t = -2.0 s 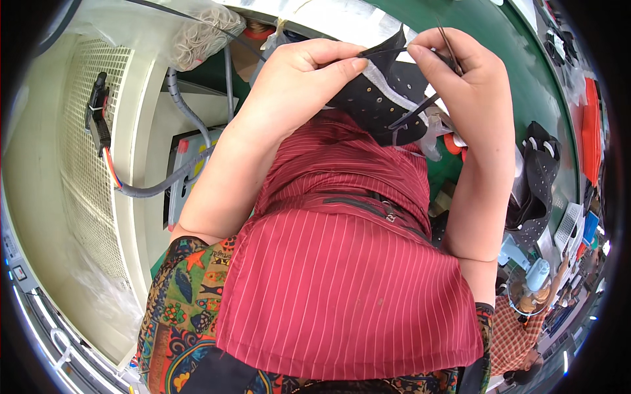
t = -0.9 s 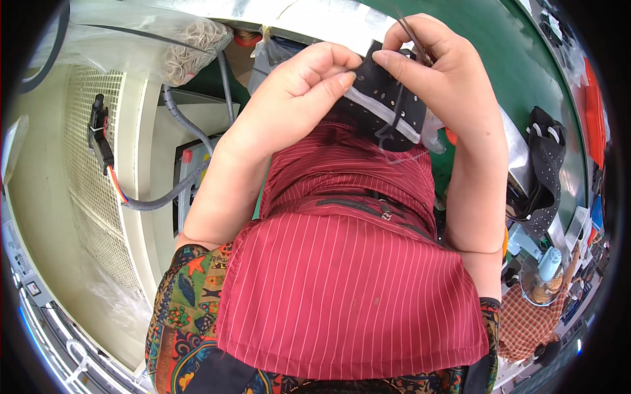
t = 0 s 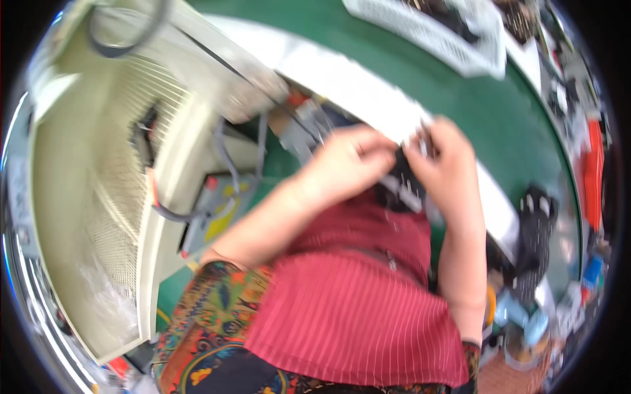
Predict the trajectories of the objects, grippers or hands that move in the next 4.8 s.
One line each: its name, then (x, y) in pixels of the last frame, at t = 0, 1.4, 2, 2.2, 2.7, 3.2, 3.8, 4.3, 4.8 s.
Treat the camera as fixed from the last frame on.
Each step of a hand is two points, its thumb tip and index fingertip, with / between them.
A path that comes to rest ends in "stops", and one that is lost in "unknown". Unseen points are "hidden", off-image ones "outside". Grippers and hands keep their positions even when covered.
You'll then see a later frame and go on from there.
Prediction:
black studded shoe upper: (402, 182) (429, 160) (545, 174) (529, 191) (439, 175) (440, 182) (430, 180) stops
thread snips: (427, 140) (445, 195) (485, 283) (490, 300) (445, 292) (456, 249) (464, 163) (465, 151) (464, 149)
thin black tape strip: hidden (428, 151) (528, 189) (523, 210) (457, 198) (454, 187) (444, 151) (436, 185) (432, 184)
left hand: (393, 159)/(395, 146) (413, 107)/(413, 96) (575, 82)/(578, 89) (549, 102)/(548, 100) (442, 125)/(439, 124) (441, 135)/(440, 132) (429, 139)/(429, 140) stops
right hand: (412, 146)/(422, 140) (426, 195)/(438, 196) (450, 279)/(450, 276) (484, 291)/(476, 288) (461, 271)/(453, 270) (476, 204)/(483, 195) (448, 162)/(449, 154) (447, 147)/(443, 146) (447, 144)/(448, 146)

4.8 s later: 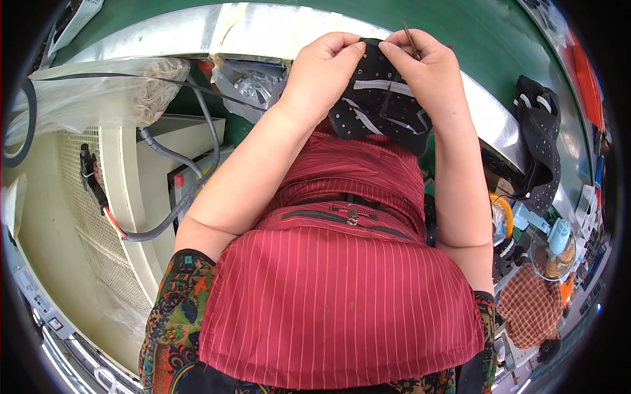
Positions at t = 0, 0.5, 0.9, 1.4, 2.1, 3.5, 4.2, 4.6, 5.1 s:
black studded shoe upper: (380, 98) (376, 100) (375, 94) (372, 92) (358, 97) (370, 95) (360, 98) (359, 100) (353, 101)
thread snips: (412, 44) (398, 44) (418, 51) (410, 43) (372, 40) hidden (389, 45) (387, 41) (385, 36)
thin black tape strip: (386, 100) (389, 100) (393, 104) (391, 100) (389, 107) (377, 60) (386, 88) (385, 82) (375, 89)
left hand: (362, 46)/(364, 43) (363, 47)/(364, 44) (343, 43)/(341, 46) (332, 42)/(329, 46) (322, 55)/(323, 55) (333, 70)/(332, 69) (326, 75)/(326, 70) (326, 73)/(329, 72) (320, 79)/(324, 81)
right hand: (386, 45)/(390, 48) (380, 46)/(387, 44) (393, 53)/(396, 50) (385, 46)/(388, 46) (359, 48)/(365, 48) (510, 76)/(513, 70) (379, 52)/(386, 44) (375, 45)/(378, 45) (367, 46)/(372, 46)

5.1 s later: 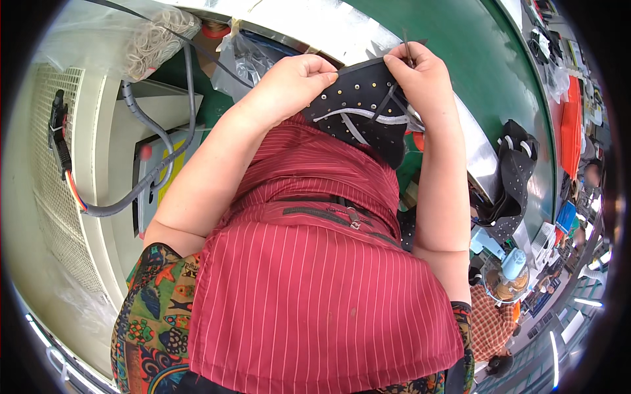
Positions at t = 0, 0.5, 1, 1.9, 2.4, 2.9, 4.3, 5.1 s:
black studded shoe upper: (360, 106) (357, 109) (359, 109) (383, 116) (387, 122) (379, 127) (385, 115) (386, 124)
thread snips: (409, 55) (395, 52) (397, 51) (449, 108) (471, 113) (456, 109) hidden (462, 114)
thin black tape strip: (385, 100) (379, 103) (378, 98) (405, 97) (422, 140) hidden (421, 103) hidden
left hand: (334, 77)/(335, 80) (328, 77)/(331, 80) (341, 82)/(346, 76) (390, 105)/(389, 89) (393, 124)/(413, 103) (404, 120)/(407, 103) (394, 101)/(395, 84) (405, 115)/(404, 107)
right hand: (390, 59)/(392, 60) (385, 59)/(390, 60) (383, 60)/(387, 59) (427, 114)/(432, 104) (447, 114)/(458, 103) (429, 113)/(437, 104) (416, 124)/(418, 108) (419, 102)/(424, 89)

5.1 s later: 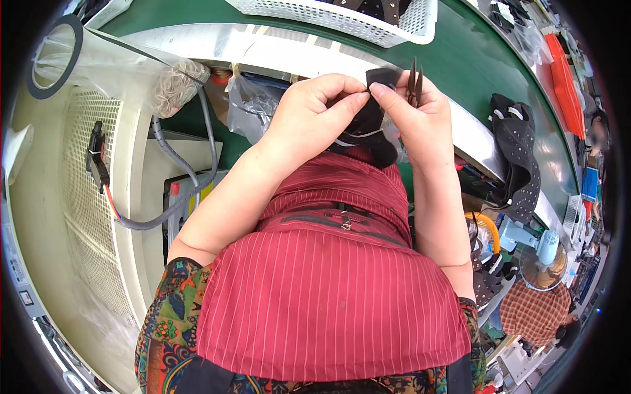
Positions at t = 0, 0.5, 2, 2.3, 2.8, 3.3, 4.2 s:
black studded shoe upper: (369, 123) (349, 114) (390, 149) (409, 180) (564, 154) (519, 155) (519, 155)
left hand: (365, 99)/(366, 96) (348, 98)/(348, 96) (352, 147)/(356, 138) (407, 166)/(418, 149) (304, 149)/(307, 128) (303, 152)/(307, 140) (316, 159)/(318, 149)
right hand: (373, 87)/(379, 78) (359, 119)/(374, 102) (470, 185)/(486, 161) (429, 188)/(433, 167) (589, 209)/(585, 203) (514, 226)/(512, 223) (482, 192)/(482, 187)

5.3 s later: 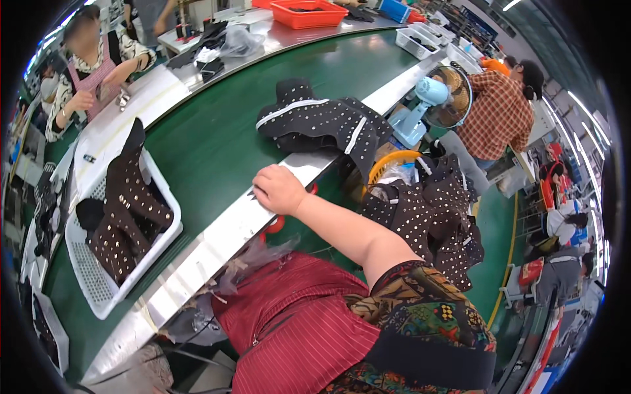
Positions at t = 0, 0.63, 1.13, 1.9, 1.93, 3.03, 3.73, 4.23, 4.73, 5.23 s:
thread snips: (252, 194) (253, 197) (261, 192) (270, 174) (271, 173) hidden hidden hidden hidden hidden
brown studded shoe upper: (108, 251) (108, 251) (108, 251) (108, 251) (108, 251) (108, 251) (108, 251) (118, 254) (91, 260) (66, 322)
left hand: (153, 391)/outside (154, 384)/outside (147, 380)/(139, 393) (151, 373)/(150, 385) (152, 374)/(150, 386) (165, 379)/(165, 390) (163, 381)/(171, 393) (160, 376)/(160, 388) (165, 379)/(164, 390) outside
right hand: (258, 189)/(259, 183) (259, 193)/(258, 187) (267, 185)/(266, 180) (271, 165)/(271, 161) (271, 164)/(272, 161) (277, 176)/(274, 168) (105, 226)/(96, 218) (114, 244)/(109, 227) (83, 244)/(74, 232) (76, 327)/(60, 328)

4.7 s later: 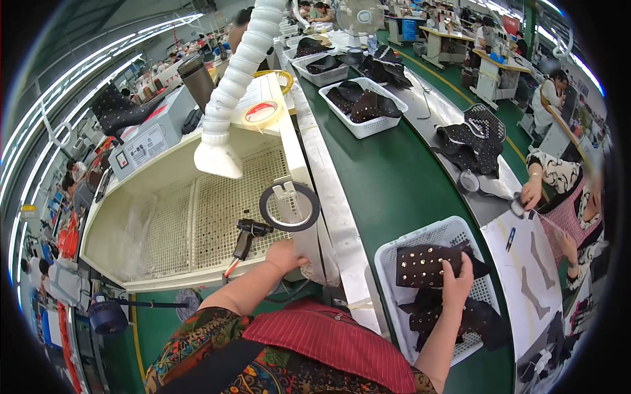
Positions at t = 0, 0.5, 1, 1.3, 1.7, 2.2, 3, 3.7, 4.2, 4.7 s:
brown studded shoe upper: (432, 266) (380, 310) (244, 261) (219, 243) (163, 191) (174, 228) (200, 232) (204, 233) (205, 234) (199, 232)
black glue spray gun: (252, 230) (252, 230) (252, 230) (252, 230) (252, 230) (252, 230) (251, 223) (217, 211) (214, 208) (206, 207)
left hand: (308, 262)/(298, 250) (296, 275)/(292, 262) (226, 277)/(258, 249) (216, 239)/(228, 234) (141, 206)/(142, 198) (162, 219)/(164, 216) (197, 210)/(201, 205) (199, 211)/(203, 207) (199, 213)/(204, 207) (192, 214)/(200, 208)
right hand: (447, 263)/(460, 252) (381, 333)/(387, 315) (239, 324)/(217, 316) (215, 299)/(200, 288) (172, 262)/(158, 239) (204, 205)/(206, 205) (257, 237)/(261, 242) (219, 230)/(232, 223) (218, 226)/(227, 216) (207, 225)/(217, 216)

